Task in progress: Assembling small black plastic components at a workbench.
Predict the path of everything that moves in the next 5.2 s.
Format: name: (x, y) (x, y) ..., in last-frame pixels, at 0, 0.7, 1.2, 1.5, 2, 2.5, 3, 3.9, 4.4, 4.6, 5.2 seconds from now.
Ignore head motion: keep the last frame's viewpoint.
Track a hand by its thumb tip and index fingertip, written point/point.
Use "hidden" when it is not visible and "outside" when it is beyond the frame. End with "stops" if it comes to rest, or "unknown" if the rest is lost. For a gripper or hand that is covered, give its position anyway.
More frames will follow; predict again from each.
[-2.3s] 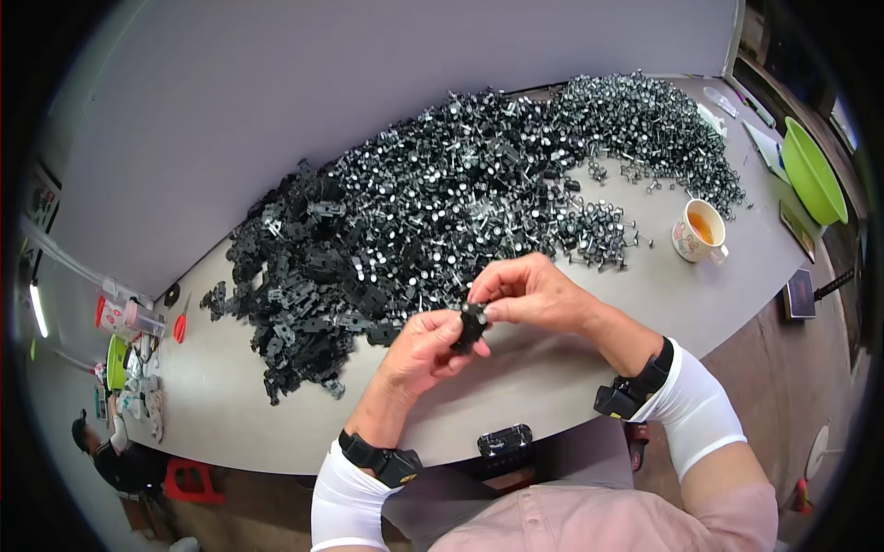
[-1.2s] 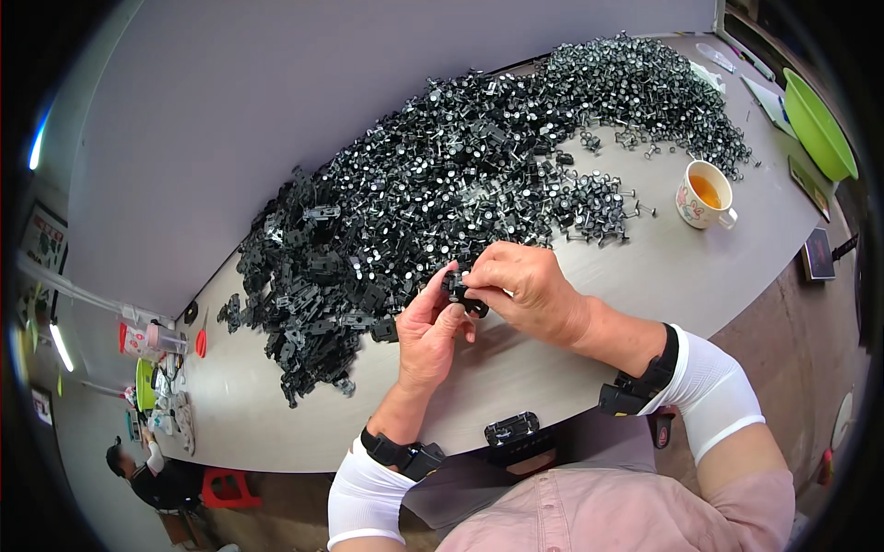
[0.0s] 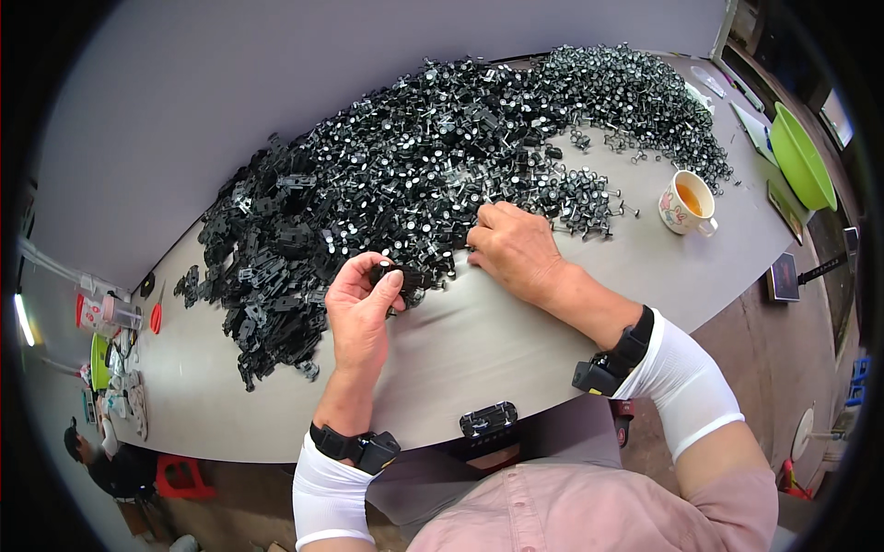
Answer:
black plastic chassis: (398, 279) (432, 285) (436, 286) (457, 347) hidden hidden hidden hidden hidden hidden hidden
black plastic chassis: hidden hidden hidden hidden hidden hidden hidden hidden (423, 263) (431, 256) (471, 246)
left hand: (396, 272)/(386, 260) (423, 280)/(410, 283) (425, 285)/(417, 279) (344, 269)/(342, 262) (374, 313)/(368, 297) (405, 312)/(400, 310) (437, 320)/(439, 325) (379, 312)/(380, 310) (430, 277)/(422, 239) (436, 266)/(428, 235) (471, 265)/(464, 226)
right hand: (477, 254)/(482, 248) (461, 282)/(446, 257) (457, 300)/(444, 266) (485, 355)/(455, 335) (490, 426)/(462, 423) (461, 299)/(452, 290) (463, 317)/(440, 316) (460, 279)/(446, 266) (450, 266)/(444, 256) (454, 257)/(449, 248) (484, 249)/(478, 240)

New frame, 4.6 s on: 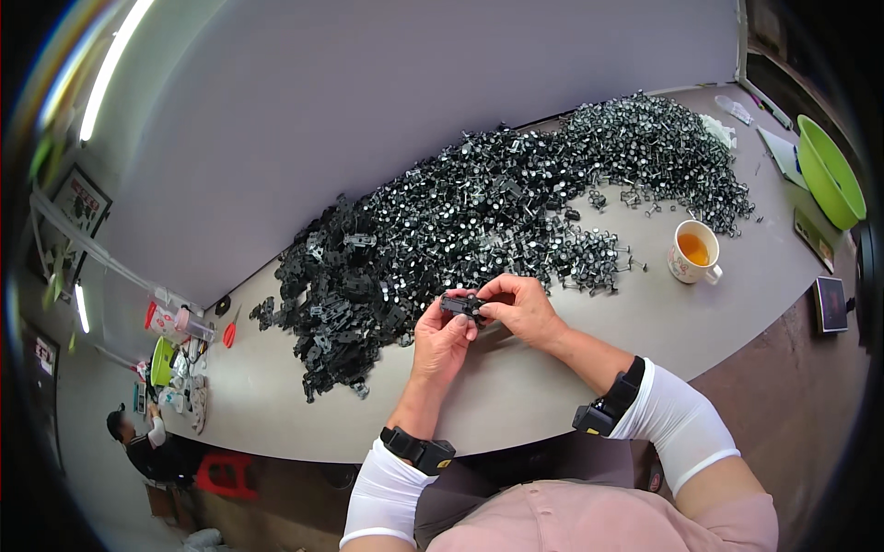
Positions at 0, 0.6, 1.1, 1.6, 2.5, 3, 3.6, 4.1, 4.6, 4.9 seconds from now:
black plastic chassis: (463, 306) (498, 299) (471, 315) (466, 315) (458, 325) (447, 319) (462, 313) stops
left hand: (464, 315)/(461, 290) (498, 314)/(495, 281) (484, 329)/(478, 289) (481, 328)/(469, 290) (458, 317)/(460, 311) (454, 314)/(448, 288) (451, 315)/(453, 296) stops
right hand: (482, 308)/(478, 300) (509, 302)/(504, 294) (484, 313)/(481, 307) (478, 323)/(487, 325) (516, 276)/(513, 271) (510, 304)/(512, 294) (502, 318)/(492, 303) (493, 333)/(493, 324) (508, 353)/(497, 341) (511, 306)/(502, 298)

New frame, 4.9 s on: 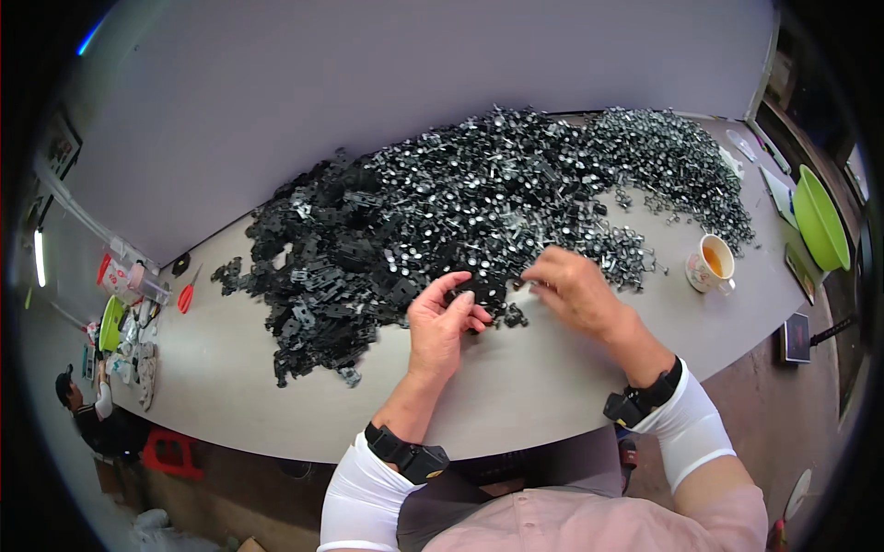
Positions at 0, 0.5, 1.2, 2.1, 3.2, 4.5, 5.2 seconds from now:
patterned white mug: (710, 264) (710, 264) (710, 264) (710, 264) (710, 264) (710, 264) (691, 287)
black plastic chassis: (478, 293) (504, 307) (522, 290) (539, 283) (507, 340) hidden hidden
left hand: (469, 291)/(469, 274) (497, 311)/(500, 285) (523, 297)/(527, 281) (530, 296)/(530, 278) (495, 336)/(501, 326) (447, 315)/(444, 303) (450, 310)/(448, 301)
right hand: (536, 292)/(528, 282) (586, 256)/(583, 246) (569, 285)/(574, 270) (574, 282)/(562, 266) (528, 348)/(512, 325) (739, 267)/(744, 256) (719, 309)/(719, 307)

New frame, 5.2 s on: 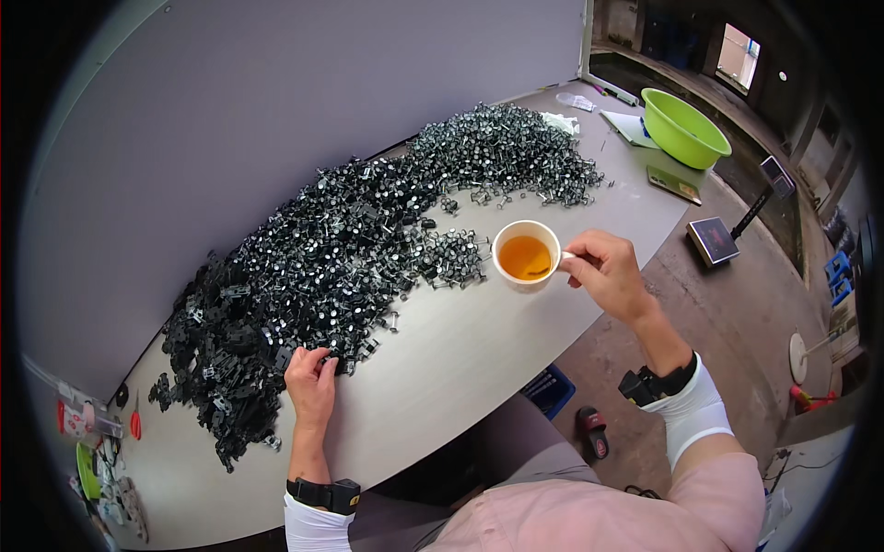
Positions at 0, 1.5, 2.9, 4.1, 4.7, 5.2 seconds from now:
patterned white mug: (526, 255) outside outside (542, 220) stops
left hand: (333, 361)/(328, 354) (342, 360)/(335, 353) (344, 355)/(338, 347) (342, 365)/(338, 355) (321, 381)/(320, 368) (236, 371)/(205, 351)
right hand: (563, 261)/(564, 259) outside outside/(654, 551) (569, 210)/(571, 193) (385, 345)/(356, 318) (410, 312)/(388, 293)

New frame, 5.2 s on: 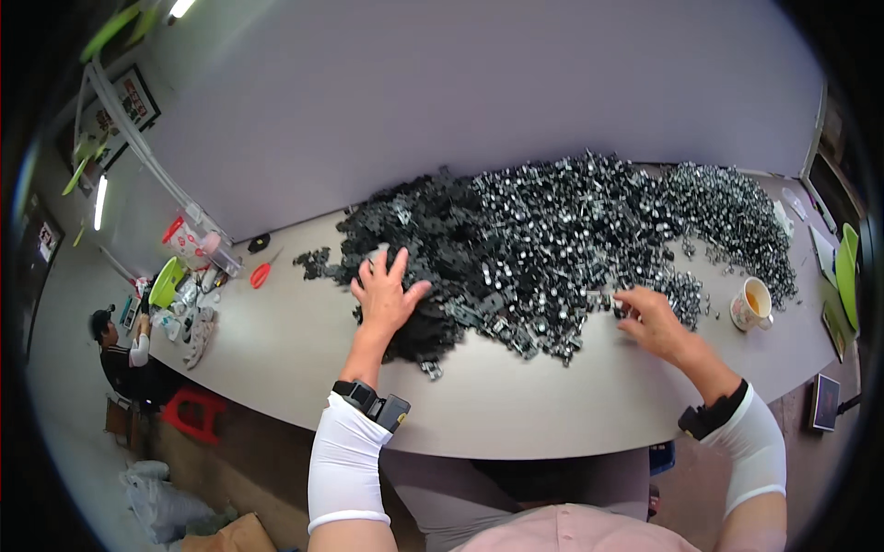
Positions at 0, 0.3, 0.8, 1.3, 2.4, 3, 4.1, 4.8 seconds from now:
black plastic chassis: hidden hidden hidden hidden hidden (563, 341) (585, 350) (597, 363)
pile of black plastic plates: (410, 269) (418, 282) (435, 298) (433, 305) (431, 286) stops
left hand: (425, 287)/(403, 254) (438, 313)/(417, 284) (459, 320)/(441, 286) (447, 390)/(452, 372) (435, 331)/(436, 329) (559, 351)/(561, 332) (579, 350)/(589, 344) (590, 370)/(600, 362)
right hand: (622, 323)/(614, 297) (607, 346)/(604, 312) (590, 374)/(582, 349) (585, 372)/(583, 355) (614, 369)/(611, 353) (587, 354)/(583, 342) (599, 332)/(596, 333) (627, 326)/(621, 315)

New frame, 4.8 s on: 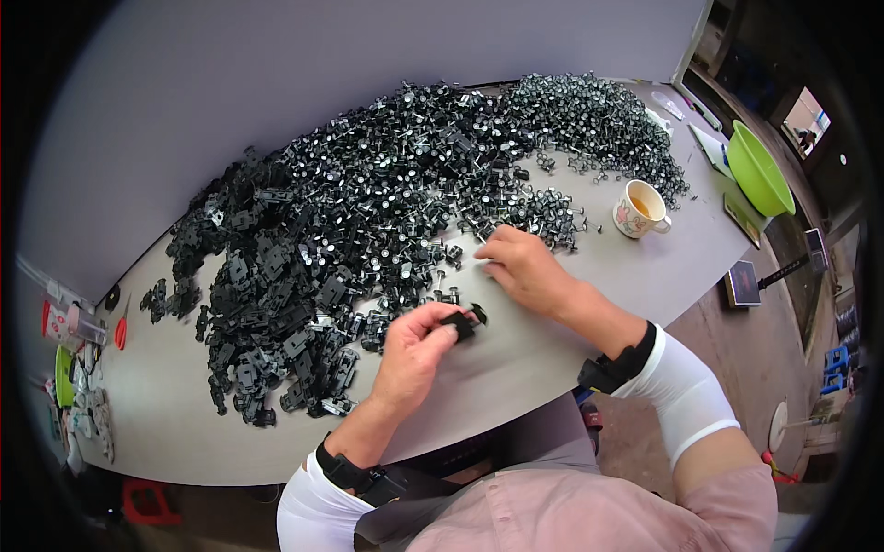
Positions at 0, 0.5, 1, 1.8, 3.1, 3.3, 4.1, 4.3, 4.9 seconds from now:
black plastic chassis: (463, 323) (507, 334) (466, 290) (475, 305) (410, 315) (414, 320) (429, 314) stops
left hand: (455, 334)/(466, 321) (494, 335)/(508, 324) (461, 297)/(469, 286) (470, 307)/(478, 303) (404, 317)/(413, 294) (419, 326)/(422, 297) (439, 334)/(422, 278) (440, 334)/(423, 279) (447, 336)/(428, 282)
right hand: (489, 267)/(478, 256) (513, 247)/(507, 237) (541, 261)/(531, 233) (505, 308)/(489, 288) (434, 284)/(435, 270) (451, 272)/(444, 260) (450, 319)/(452, 312) (449, 323)/(451, 320) (451, 327)/(455, 326)

